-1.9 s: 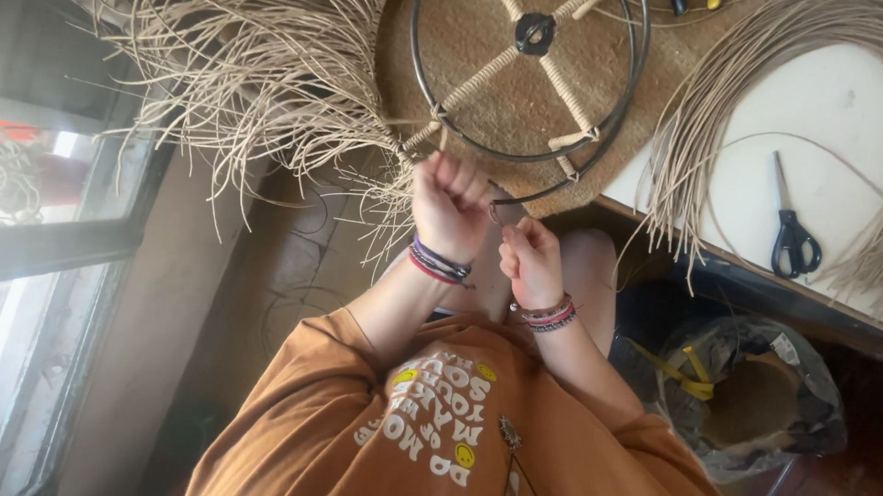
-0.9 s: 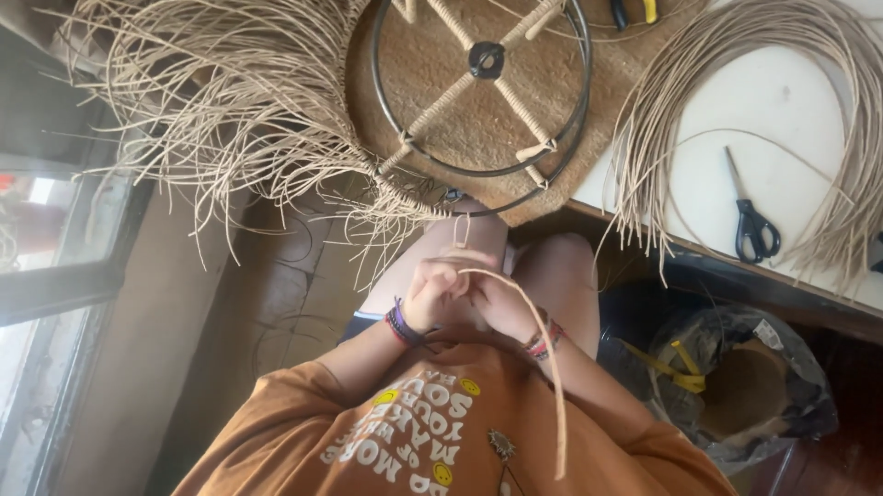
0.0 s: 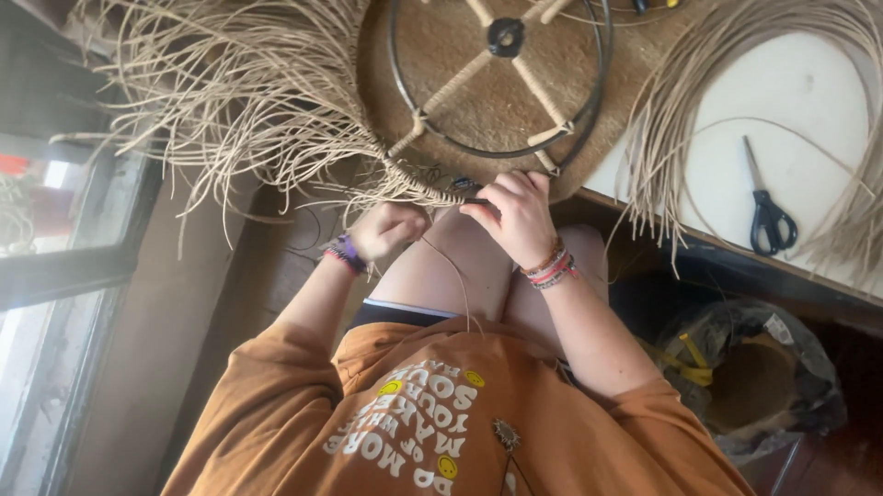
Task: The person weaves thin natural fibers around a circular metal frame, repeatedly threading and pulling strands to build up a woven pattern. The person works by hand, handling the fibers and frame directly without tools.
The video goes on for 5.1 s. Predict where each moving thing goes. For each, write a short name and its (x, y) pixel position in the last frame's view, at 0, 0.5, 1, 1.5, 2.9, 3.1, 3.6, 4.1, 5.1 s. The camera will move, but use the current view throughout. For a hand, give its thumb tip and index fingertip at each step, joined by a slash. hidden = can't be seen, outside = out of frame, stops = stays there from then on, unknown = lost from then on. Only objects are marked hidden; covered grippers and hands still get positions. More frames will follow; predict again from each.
thin tan fiber strand: hidden hidden (690, 312) (582, 301) (567, 238) (577, 238) (589, 230) (560, 249) (523, 322)
left hand: (422, 221)/(415, 242) (563, 246)/(580, 230) (611, 243)/(625, 265) (561, 162)/(573, 198) (544, 145)/(566, 160) (563, 135)/(584, 153) (578, 159)/(617, 171) (484, 229)/(488, 221) (532, 263)/(532, 265)
right hand: (457, 211)/(480, 201) (606, 280)/(579, 272) (676, 314)/(658, 311) (645, 324)/(626, 321) (584, 321)/(565, 315) (573, 318)/(568, 329) (595, 312)/(586, 324) (620, 280)/(616, 262) (542, 272)/(527, 237)

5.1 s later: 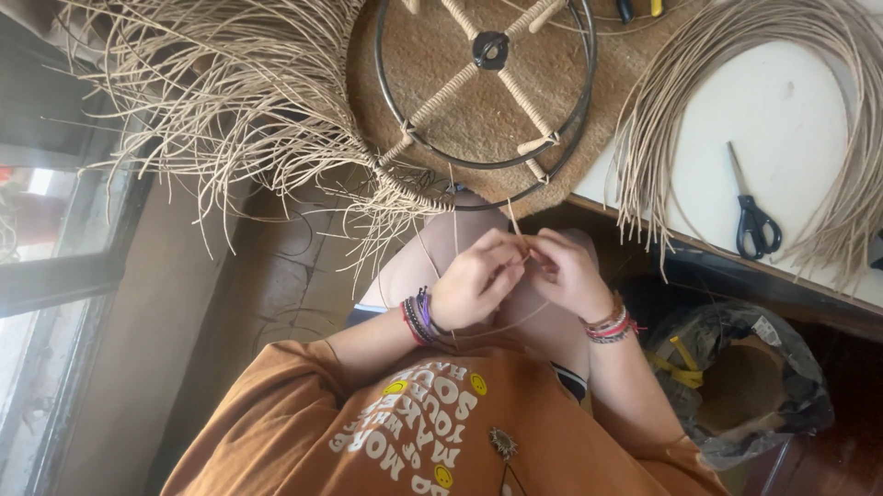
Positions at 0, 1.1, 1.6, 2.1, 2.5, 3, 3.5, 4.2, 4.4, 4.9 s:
thin tan fiber strand: (513, 325) (504, 224) (468, 242) (445, 182) (439, 184) (436, 178) (448, 235) (462, 266) (428, 272) hidden
left hand: (521, 266)/(522, 268) (485, 260)/(489, 225) (459, 318)/(461, 298) (438, 181)/(453, 222) (400, 144)/(407, 181) (400, 140)/(409, 179) (448, 252)/(441, 284) (440, 243)/(420, 253) (412, 240)/(404, 246) (516, 245)/(513, 243)
right hand: (532, 274)/(517, 240) (525, 231)/(504, 233) (519, 233)/(500, 231) (493, 231)/(494, 241) (491, 230)/(507, 249) (488, 226)/(499, 243) (491, 260)/(485, 242) (450, 216)/(483, 210) (449, 214)/(483, 213) (613, 196)/(613, 188)

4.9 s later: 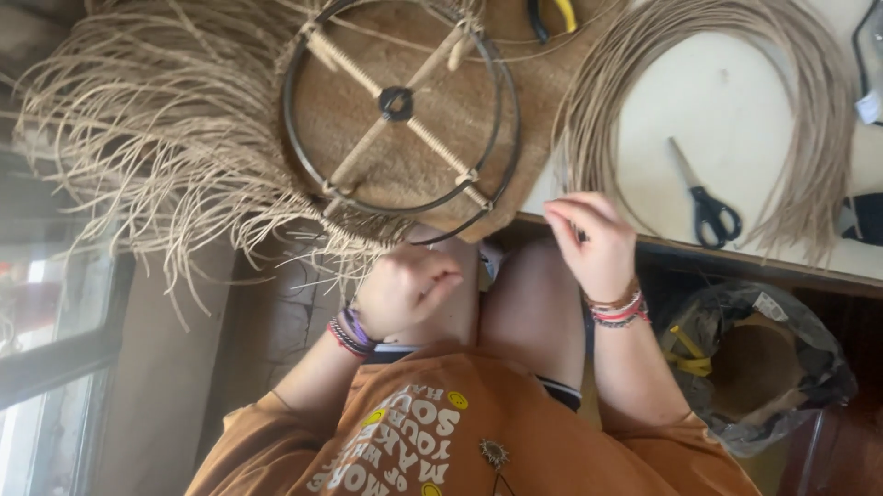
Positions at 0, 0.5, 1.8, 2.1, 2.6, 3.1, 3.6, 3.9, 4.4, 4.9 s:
thin tan fiber strand: hidden hidden (610, 267) (594, 253) (489, 333) (506, 309) (449, 259) (453, 262) (526, 317) (440, 240)
left hand: (457, 276)/(456, 272) (559, 238)/(555, 242) (533, 95)/(555, 106) (576, 269)/(570, 286) (492, 216)/(524, 236) (508, 259)/(542, 273) (355, 180)/(379, 191) (349, 183)/(373, 199) (437, 297)/(477, 286) (450, 249)/(428, 212)
right hand: (547, 213)/(545, 205) (597, 127)/(584, 121) (686, 202)/(669, 212) (662, 230)/(639, 249) (532, 344)/(517, 344) (521, 311)/(505, 311) (535, 343)/(518, 347) (534, 331)/(539, 346) (614, 315)/(592, 310) (438, 230)/(436, 227)

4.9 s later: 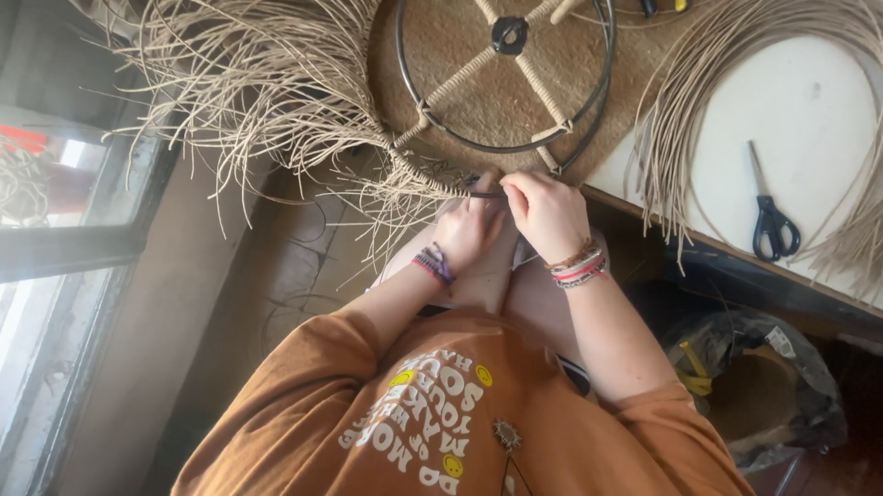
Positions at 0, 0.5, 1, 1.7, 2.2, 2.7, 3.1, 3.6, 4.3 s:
thin tan fiber strand: (499, 200) (533, 227) (543, 208) (465, 224) (456, 167) (436, 150) (456, 211) (471, 270) (483, 214)
left hand: (502, 213)/(491, 171) (541, 254)/(538, 258) (557, 170)/(565, 145) (490, 271)/(477, 251) (442, 143)/(444, 190) (408, 113)/(415, 153) (447, 202)/(451, 246) (469, 245)/(447, 278) (476, 228)/(473, 229)
right hand: (506, 186)/(504, 184) (552, 252)/(530, 230) (546, 224)/(543, 218) (530, 218)/(514, 221) (498, 216)/(510, 238) (499, 214)/(514, 234) (497, 253)/(493, 248) (477, 207)/(488, 193) (555, 213)/(557, 196)

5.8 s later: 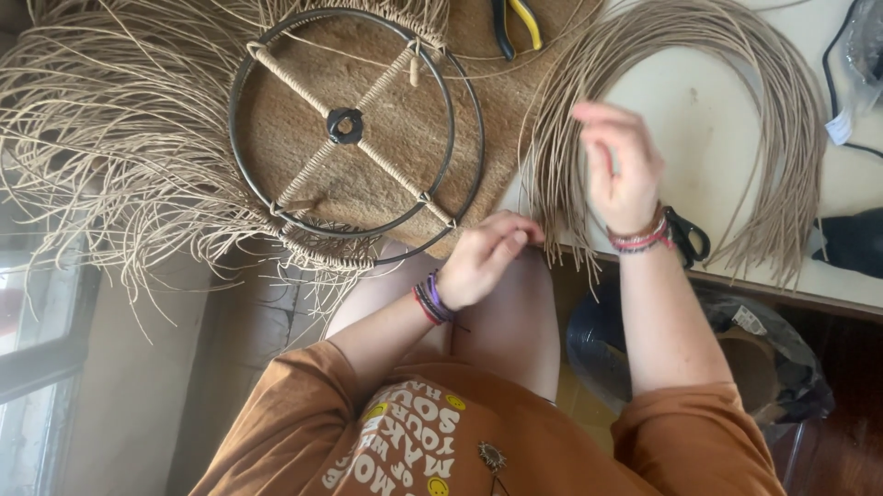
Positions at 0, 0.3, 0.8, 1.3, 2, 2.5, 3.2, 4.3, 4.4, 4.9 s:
thin tan fiber strand: hidden (531, 247) (486, 328) (412, 328) (472, 315) (406, 298) (420, 282) (432, 353) (447, 362) (442, 270)
left hand: (522, 233)/(540, 233) (482, 191)/(508, 203) (476, 343)/(477, 360) (358, 235)/(397, 243) (472, 302)/(495, 294) (283, 215)/(304, 215) (307, 221)/(329, 222) (423, 285)/(425, 283) (441, 317)/(437, 315) (431, 239)/(438, 246)
right hand: (592, 131)/(580, 132) (583, 248)/(563, 257) (520, 292)/(504, 306) (489, 366)/(486, 368) (481, 307)/(501, 316) (504, 333)/(488, 347) (503, 336)/(501, 348) (455, 280)/(443, 274) (453, 289)/(434, 277) (447, 274)/(441, 260)

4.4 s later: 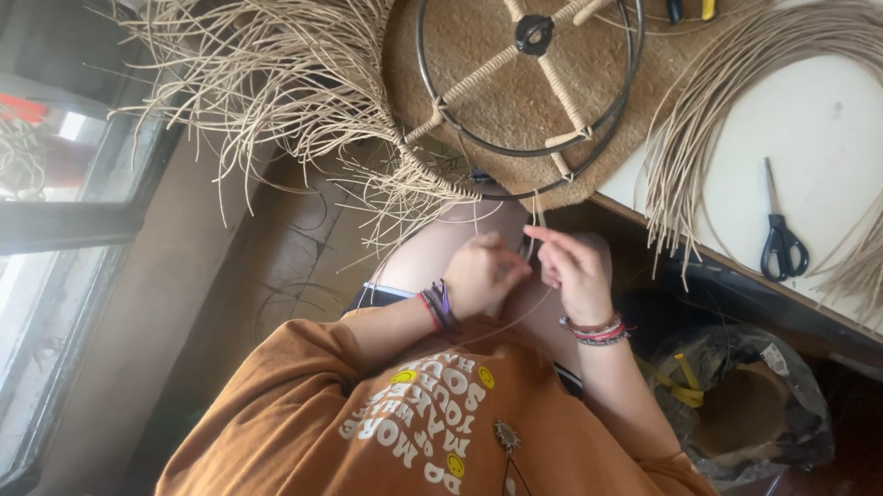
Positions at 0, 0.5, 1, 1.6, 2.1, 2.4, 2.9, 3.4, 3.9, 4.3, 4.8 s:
thin tan fiber strand: (524, 314) (553, 219) (504, 249) (467, 276) (450, 165) (446, 158) (455, 210) (483, 242) (462, 244) (436, 212) hidden
left hand: (527, 269)/(521, 267) (548, 187)/(551, 196) (480, 253)/(460, 244) (470, 224)/(494, 231) (423, 119)/(427, 165) (417, 111)/(423, 154) (441, 195)/(448, 232) (461, 238)/(438, 270) (457, 215)/(441, 225) (438, 221)/(432, 214) (467, 215)/(463, 191)
right hand: (552, 243)/(532, 228) (561, 223)/(562, 207) (538, 238)/(525, 236) (500, 235)/(499, 224) (498, 219)/(513, 240) (501, 227)/(516, 248) (490, 245)/(480, 260) (491, 207)/(496, 192) (472, 204)/(497, 197) (472, 208)/(489, 189) (482, 203)/(497, 205)

